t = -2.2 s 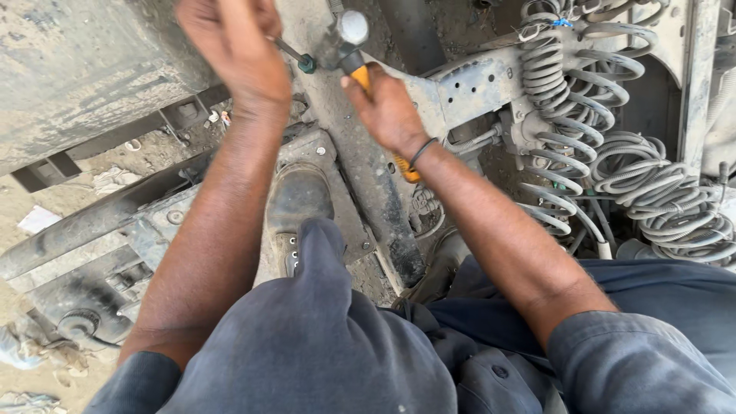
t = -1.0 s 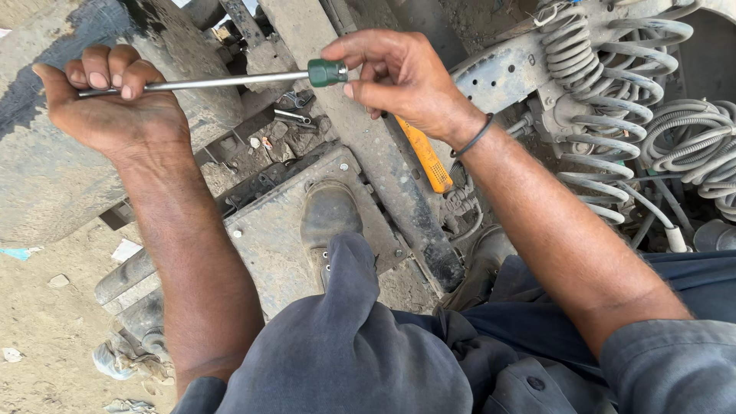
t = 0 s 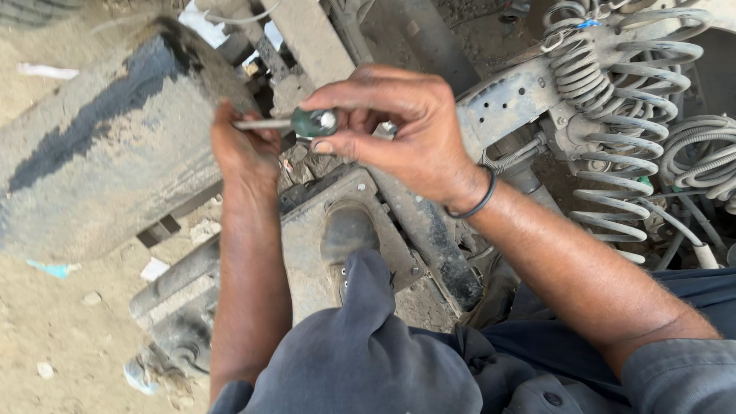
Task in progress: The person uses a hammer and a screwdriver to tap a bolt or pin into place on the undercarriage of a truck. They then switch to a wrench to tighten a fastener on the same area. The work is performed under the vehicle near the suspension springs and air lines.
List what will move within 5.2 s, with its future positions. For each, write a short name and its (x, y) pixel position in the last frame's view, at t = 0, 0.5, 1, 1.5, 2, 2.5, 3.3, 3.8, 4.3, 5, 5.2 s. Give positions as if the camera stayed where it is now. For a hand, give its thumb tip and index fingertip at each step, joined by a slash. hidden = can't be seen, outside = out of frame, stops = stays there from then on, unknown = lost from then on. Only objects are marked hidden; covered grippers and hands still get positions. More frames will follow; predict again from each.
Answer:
green-handled screwdriver: (276, 123) (287, 132) (252, 184) (241, 167) (228, 166) (256, 147) outside outside outside outside outside
orange-handled hammer: (386, 130) (386, 130) (386, 130) (386, 130) (386, 130) (433, 141) (424, 152) (420, 151) (419, 146) (425, 126) (418, 142)
left hand: (222, 104)/(232, 116) (263, 110)/(296, 122) (265, 131)/(255, 148) (257, 168)/(254, 159) (240, 187)/(251, 155) (278, 132)/(257, 140) (418, 23)/(423, 5) (414, 8)/outside outside outside outside
right hand: (320, 148)/(314, 106) (304, 105)/(296, 74) (292, 195)/(300, 193) (285, 203)/(290, 200) (283, 196)/(286, 193) (363, 157)/(375, 142) (372, 137)/(386, 133) (368, 133)/(381, 129) (368, 133)/(380, 133) (352, 107)/(368, 106) (382, 144)/(399, 123)

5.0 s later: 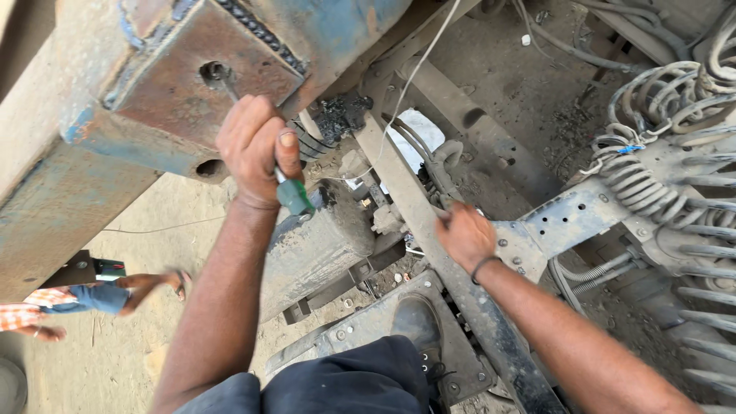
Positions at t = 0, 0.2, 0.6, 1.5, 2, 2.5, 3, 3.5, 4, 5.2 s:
green-handled screwdriver: (265, 140) (271, 139) (276, 136) (266, 132) (268, 139) (271, 134) (267, 149) (258, 139) (319, 201) (324, 123)
orange-handled hammer: (467, 233) (476, 247) (477, 239) (375, 246) (445, 262) (370, 262) (439, 286) (360, 263) (472, 240) (523, 177)
left hand: (289, 126)/(281, 146) (315, 128)/(290, 150) (340, 126)/(310, 154) (315, 105)/(294, 145) (337, 140)/(316, 173) (327, 117)/(309, 160) (326, 144)/(310, 187) (296, 107)/(280, 154) (400, 231)/(373, 249) (392, 159)/(387, 146)
right hand: (438, 223)/(453, 222) (470, 255)/(486, 237) (452, 222)/(464, 226) (363, 247)/(381, 238) (402, 227)/(421, 223) (367, 249)/(388, 244) (400, 227)/(421, 246) (364, 247)/(380, 244) (429, 227)/(439, 236) (506, 152)/(507, 176)

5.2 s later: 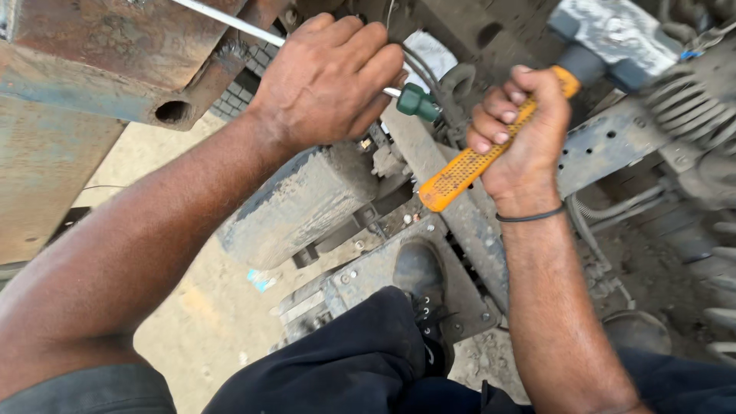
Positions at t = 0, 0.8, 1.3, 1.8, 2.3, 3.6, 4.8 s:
green-handled screwdriver: (299, 48) (286, 67) (314, 112) (353, 177) (347, 182) (383, 292) (365, 293)
orange-handled hammer: (541, 101) (488, 135) (500, 134) (497, 150) (467, 188) (418, 188) (418, 188)
left hand: (384, 90)/(376, 73) (369, 85)/(332, 98) (411, 134)/(394, 144) (349, 184)/(355, 179) (362, 187)/(366, 186) (438, 287)/(436, 292) (405, 278)/(402, 292)
right hand: (523, 72)/(523, 103) (461, 114)/(468, 137) (479, 112)/(488, 131) (478, 137)/(483, 139) (465, 197)/(469, 172) (474, 110)/(483, 109) (434, 136)/(437, 131)

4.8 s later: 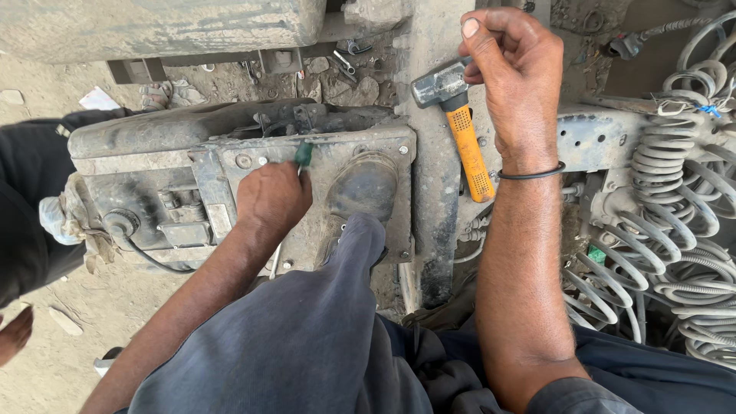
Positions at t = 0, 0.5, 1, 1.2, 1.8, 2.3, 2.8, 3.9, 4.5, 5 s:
left hand: (305, 171)/(291, 182) (310, 158)/(276, 178) (325, 112)/(316, 83) (326, 120)/(318, 85) (331, 128)/(338, 91) (339, 114)/(316, 70) (334, 101)/(304, 61) (339, 110)/(329, 89) (345, 122)/(333, 81) (345, 122)/(334, 101)
right hand: (468, 27)/(469, 20) (462, 39)/(463, 34) (427, 101)/(452, 102) (424, 101)/(450, 103) (424, 104)/(449, 104) (411, 102)/(433, 101) (404, 101)/(424, 101) (422, 95)/(448, 96) stops

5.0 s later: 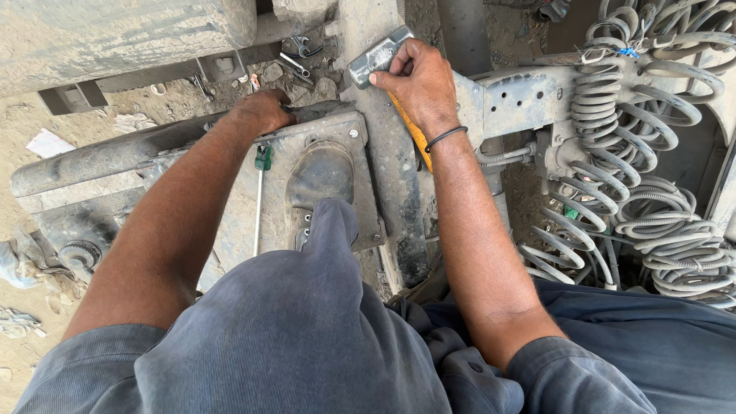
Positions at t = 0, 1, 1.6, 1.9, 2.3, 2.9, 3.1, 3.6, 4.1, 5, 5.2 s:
left hand: (302, 121)/(289, 102) (283, 121)/(275, 114) (284, 122)/(273, 113) (286, 123)/(273, 82) (281, 125)/(273, 81) (281, 128)/(272, 84) (280, 128)/(268, 84) (275, 128)/(266, 84) (277, 126)/(266, 86) stops
right hand: (372, 80)/(396, 77) (349, 77)/(369, 79) (344, 77)/(361, 80) (351, 78)/(370, 81) (351, 78)/(369, 82) (349, 80)/(365, 79) (347, 81)/(366, 78) (343, 81)/(363, 81) (345, 81)/(363, 80) (346, 80)/(364, 82) (351, 80)/(372, 78)

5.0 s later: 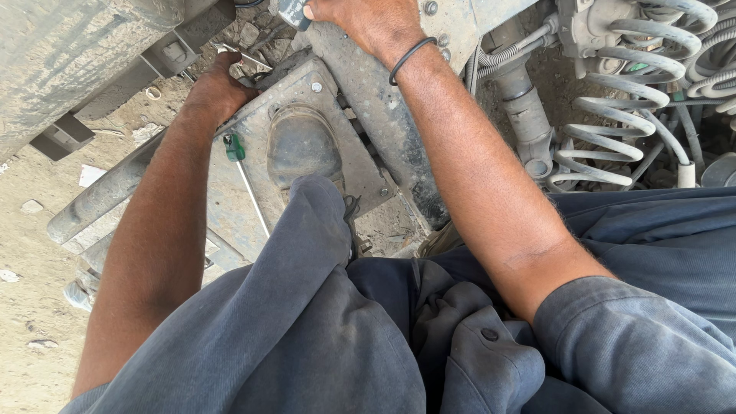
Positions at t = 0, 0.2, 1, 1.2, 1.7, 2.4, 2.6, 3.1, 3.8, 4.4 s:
large shiny open-end wrench: hidden hidden hidden hidden hidden outside (27, 220) (173, 157) (211, 173) hidden
smaller grey open-end wrench: hidden hidden hidden hidden hidden hidden hidden (175, 172) (257, 171) hidden
left hand: (260, 96)/(235, 57) (261, 90)/(236, 53) (115, 116)/(120, 117) (74, 173)/(94, 170) (26, 224)/(58, 195) outside outside/(5, 215) (227, 176)/(214, 178) (240, 199)/(230, 212) outside
right hand: (310, 17)/(333, 11) (313, 15)/(337, 3) outside outside outside outside outside outside outside unknown

